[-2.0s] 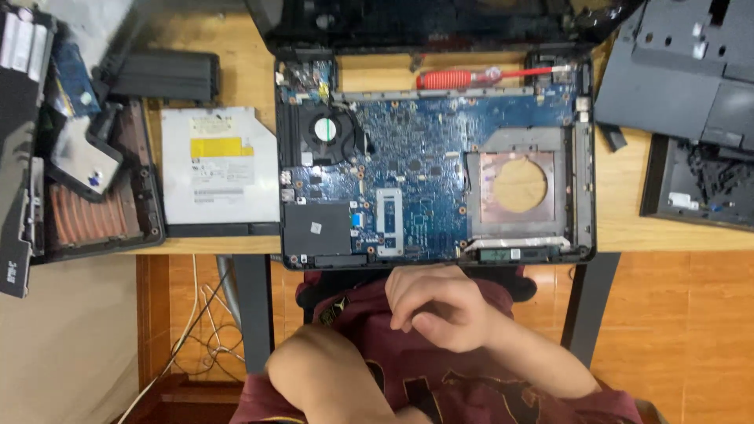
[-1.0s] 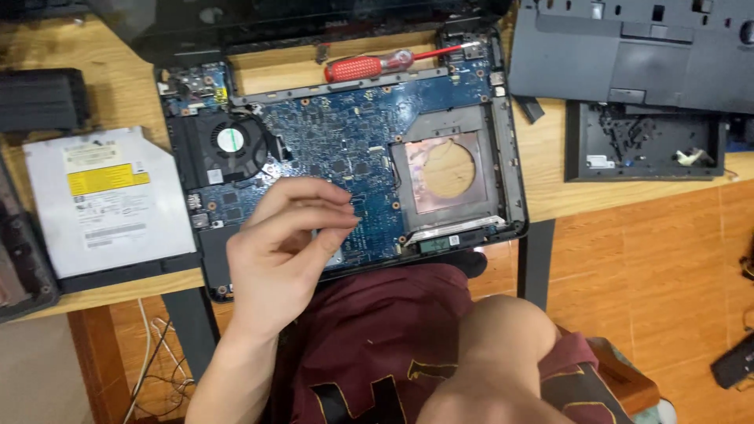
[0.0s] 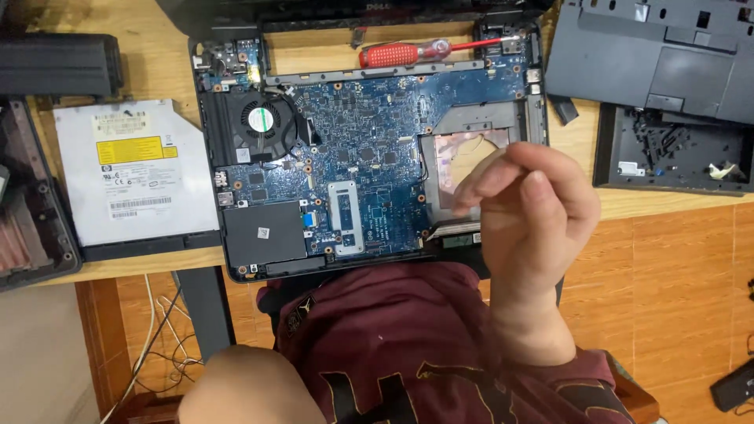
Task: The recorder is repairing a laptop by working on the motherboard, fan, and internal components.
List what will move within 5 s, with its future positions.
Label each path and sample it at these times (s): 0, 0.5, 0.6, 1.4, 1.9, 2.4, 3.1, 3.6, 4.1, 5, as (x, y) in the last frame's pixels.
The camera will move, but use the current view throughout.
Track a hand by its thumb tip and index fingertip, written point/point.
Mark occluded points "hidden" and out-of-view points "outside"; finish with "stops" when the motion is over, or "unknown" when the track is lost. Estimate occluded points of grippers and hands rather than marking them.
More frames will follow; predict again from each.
black cable with silver wrap: (276, 90) (276, 90) (276, 90) (262, 119) (268, 114) (263, 115) (269, 115) (285, 107) (281, 113) (277, 111)
left hand: (425, 386)/(438, 367) (274, 180)/(265, 136) (261, 165)/(241, 121) (250, 146)/(253, 112) (254, 157)/(255, 120) (254, 164)/(250, 120) (258, 138)/(252, 112) (256, 127)/(267, 100) (264, 124)/(265, 111) (263, 119)/(264, 104)
right hand: (535, 180)/(511, 158) (532, 192)/(512, 202) (462, 282)/(449, 254) (304, 152)/(284, 120) (302, 123)/(297, 104) (305, 121)/(289, 107) (306, 123)/(282, 105) (322, 101)/(310, 94) (296, 116)/(294, 104) (294, 101)/(302, 93)

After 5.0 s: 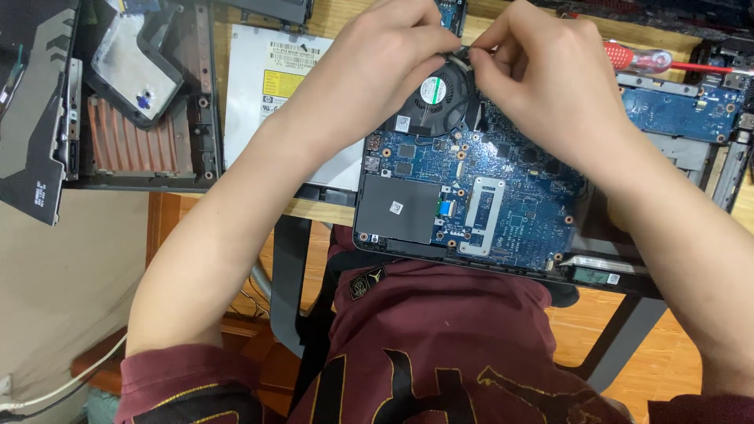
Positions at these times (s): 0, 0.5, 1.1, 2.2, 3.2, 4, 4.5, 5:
black cable with silver wrap: (459, 61) (458, 67) (467, 58) hidden (451, 61) (447, 58) (454, 69) (448, 76)
left hand: (435, 65)/(447, 48) (434, 66)/(440, 56) (433, 84)/(446, 66) (441, 88)/(445, 71) (421, 72)/(440, 43) (404, 93)/(427, 48) (420, 101)/(430, 48) (397, 100)/(424, 49)
right hand: (477, 56)/(490, 50) (481, 57)/(481, 46) (500, 77)/(488, 57) (495, 130)/(488, 107) (460, 96)/(471, 69) (457, 73)/(469, 55) (509, 108)/(473, 68) (511, 129)/(465, 83)

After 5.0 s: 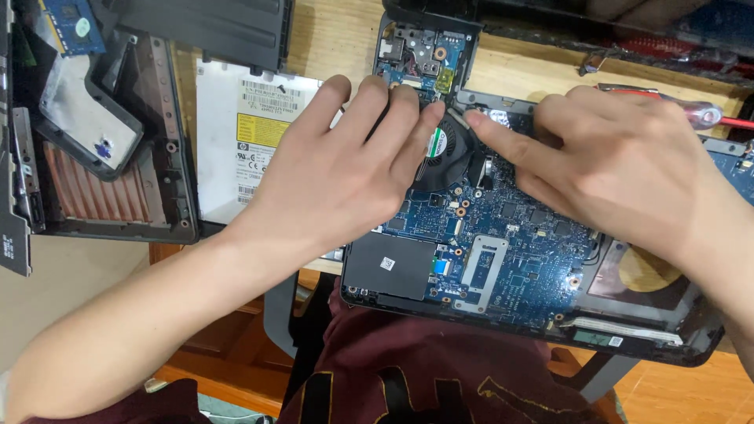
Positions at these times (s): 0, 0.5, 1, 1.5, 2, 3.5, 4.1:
black cable with silver wrap: (459, 118) (461, 114) (464, 116) (462, 121) (467, 125) (478, 115) (476, 111)
left hand: (396, 151)/(431, 96) (408, 134)/(429, 83) (411, 150)/(437, 94) (430, 124)/(422, 110) (421, 151)/(420, 124) (433, 159)/(436, 129) (424, 142)/(445, 93)
right hand: (529, 172)/(480, 121) (529, 150)/(478, 114) (486, 136)/(486, 113) (479, 133)/(492, 116) (483, 131)/(486, 119) (515, 142)/(508, 123) (526, 108)/(516, 92)

